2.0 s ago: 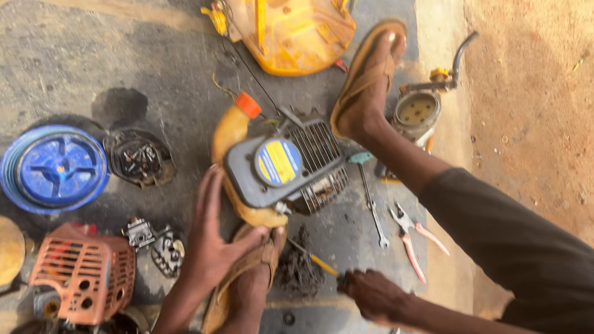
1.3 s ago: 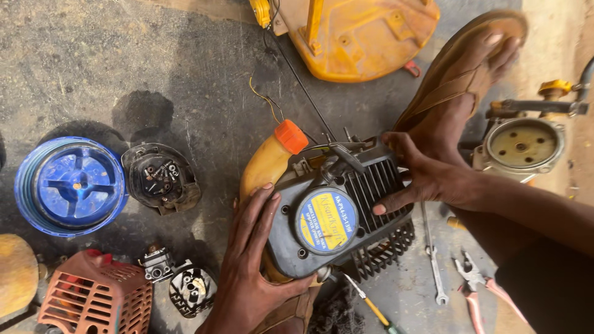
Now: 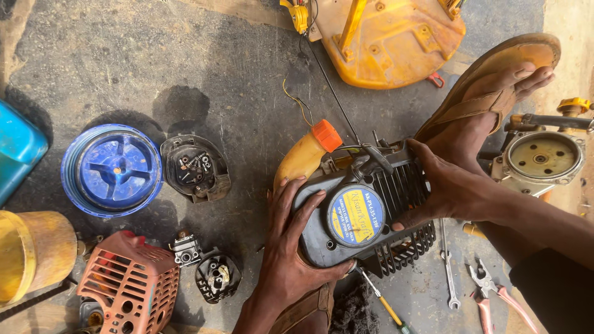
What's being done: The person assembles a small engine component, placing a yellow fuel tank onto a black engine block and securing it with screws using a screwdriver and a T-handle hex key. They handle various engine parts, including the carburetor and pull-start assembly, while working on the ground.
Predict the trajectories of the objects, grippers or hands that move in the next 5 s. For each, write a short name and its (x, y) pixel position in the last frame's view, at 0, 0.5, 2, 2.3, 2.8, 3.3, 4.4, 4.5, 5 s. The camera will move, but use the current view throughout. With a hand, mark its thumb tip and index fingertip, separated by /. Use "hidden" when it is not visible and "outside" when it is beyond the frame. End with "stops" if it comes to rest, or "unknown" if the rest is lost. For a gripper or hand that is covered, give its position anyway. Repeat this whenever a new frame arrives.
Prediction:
left hand: (351, 268)/(321, 191) (349, 270)/(320, 195) (355, 267)/(315, 194) (354, 268)/(314, 194) (363, 276)/(314, 193) (357, 283)/(314, 197) (354, 275)/(320, 196) (354, 273)/(317, 193) (317, 221)/(279, 165)
right hand: (396, 233)/(409, 137) (396, 240)/(406, 140) (398, 239)/(413, 138) (429, 214)/(423, 154) (388, 264)/(333, 171) (372, 273)/(334, 180) (364, 281)/(330, 191) (363, 283)/(329, 190) (353, 270)/(321, 180)

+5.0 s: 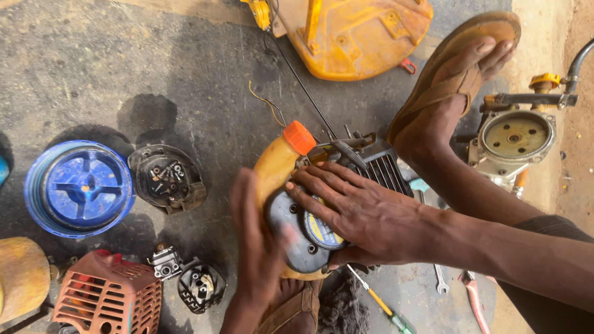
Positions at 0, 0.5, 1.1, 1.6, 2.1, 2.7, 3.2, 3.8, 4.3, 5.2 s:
left hand: (284, 227)/(246, 171) (272, 198)/(248, 165) (271, 197)/(248, 162) (277, 201)/(254, 163) (274, 197)/(250, 160) (269, 195)/(247, 155) (270, 201)/(252, 160) (270, 199)/(250, 161) (266, 202)/(246, 164) (314, 289)/(283, 187)
right hand: (329, 272)/(287, 184) (331, 264)/(279, 181) (311, 253)/(277, 178) (249, 149)/(253, 98) (438, 140)/(423, 144) (391, 137)/(362, 134) (394, 145)/(368, 150) (392, 143)/(372, 166) (388, 156)/(372, 167) (380, 158)/(378, 146)

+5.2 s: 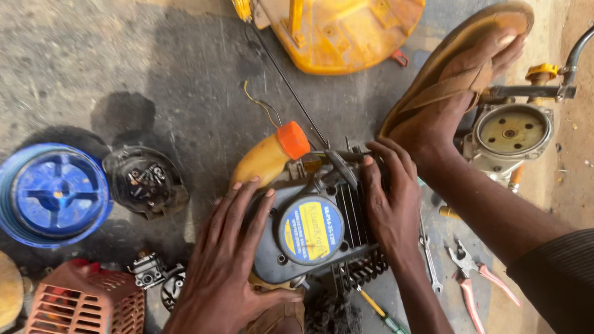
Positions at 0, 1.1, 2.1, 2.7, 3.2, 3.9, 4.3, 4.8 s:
black engine with yellow fuel tank: (316, 215) (315, 202) (316, 211) (322, 206) (321, 210) (326, 162) (329, 161) (332, 158)
left hand: (304, 295)/(268, 190) (302, 268)/(246, 178) (302, 286)/(238, 181) (268, 148)/(281, 144) (239, 173)/(250, 155) (261, 166)/(250, 156) (274, 182)/(257, 169) (284, 169)/(263, 159)
right hand: (371, 157)/(369, 144) (363, 131)/(361, 126) (368, 150)/(362, 139) (268, 249)/(272, 238) (295, 244)/(299, 235) (334, 179)/(338, 154) (396, 192)/(401, 171) (402, 182)/(394, 171)

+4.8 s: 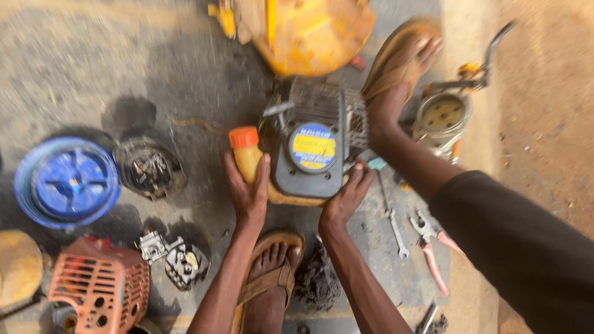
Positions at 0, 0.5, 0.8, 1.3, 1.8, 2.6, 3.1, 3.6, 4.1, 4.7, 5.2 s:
black engine with yellow fuel tank: (308, 141) (306, 139) (302, 147) (301, 178) (302, 199) (304, 217) (306, 226) (299, 213) (286, 202) (266, 185) (260, 177)
left hand: (268, 149)/(251, 143) (285, 149)/(246, 128) (293, 171)/(235, 140) (284, 221)/(245, 184) (283, 253)/(250, 212) (346, 192)/(319, 121) (360, 178)/(325, 139) (321, 145)/(295, 124) (298, 120)/(280, 112) (262, 93)/(249, 93) (260, 88)/(258, 98)
right hand: (365, 158)/(361, 153) (320, 164)/(360, 147) (317, 177)/(347, 157) (313, 226)/(340, 193) (307, 257)/(338, 212) (306, 276)/(346, 224) (305, 277)/(339, 221) (325, 257)/(345, 198) (316, 249)/(332, 205) (254, 275)/(327, 201) (237, 246)/(317, 203)

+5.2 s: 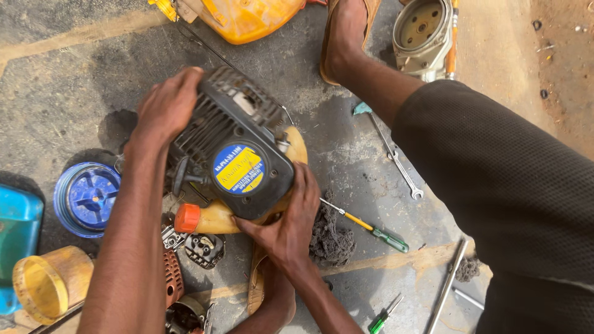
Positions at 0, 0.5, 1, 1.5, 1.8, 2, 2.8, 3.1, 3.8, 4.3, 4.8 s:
black engine with yellow fuel tank: (232, 150) (273, 140) (270, 142) (278, 144) (279, 144) (280, 147) (281, 151) (278, 153) (277, 151) (273, 152) (272, 150)
left hand: (198, 60)/(211, 70) (300, 53)/(293, 61) (232, 173)/(226, 162) (219, 172)/(213, 153) (211, 140)/(187, 120) (212, 137)/(202, 118) (205, 144)/(200, 130) (220, 150)/(200, 136) (310, 205)/(223, 160) (295, 201)/(213, 175) (292, 203)/(213, 172)
right hand: (231, 220)/(299, 162) (268, 212)/(317, 181) (274, 215)/(318, 187) (266, 218)/(311, 199) (302, 214)/(310, 207) (287, 219)/(320, 192) (308, 209)/(315, 199) (311, 206)/(318, 198) (313, 209)/(319, 199) (308, 206)/(311, 207) (305, 210)/(308, 210)

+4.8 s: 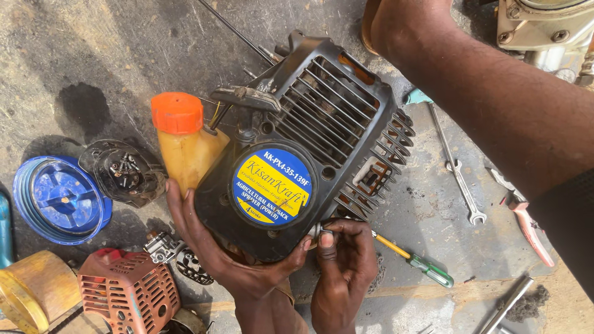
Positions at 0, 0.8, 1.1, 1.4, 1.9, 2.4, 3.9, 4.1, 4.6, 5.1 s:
black engine with yellow fuel tank: (283, 153) (287, 152) (290, 152) (287, 150) (297, 143) (293, 144) (274, 151) (270, 160) (279, 154) (279, 146)
screwdriver with green handle and yellow shaft: (407, 255) (399, 246) (407, 237) outside (372, 315) (365, 296) hidden hidden hidden hidden
left hand: (308, 240)/(194, 195) (291, 219)/(183, 136) (338, 162)/(251, 75) (331, 157)/(259, 78) (335, 158)/(267, 83) (339, 158)/(272, 77) (332, 165)/(248, 51) (330, 150)/(237, 18) (319, 74)/(358, 23) (303, 115)/(251, 13)
right hand: (325, 233)/(329, 232) (386, 252)/(408, 219) (425, 240)/(413, 219) outside/(484, 315) (429, 306)/(391, 269) (418, 278)/(381, 242) (372, 202)/(372, 197) (366, 204)/(368, 203) unknown

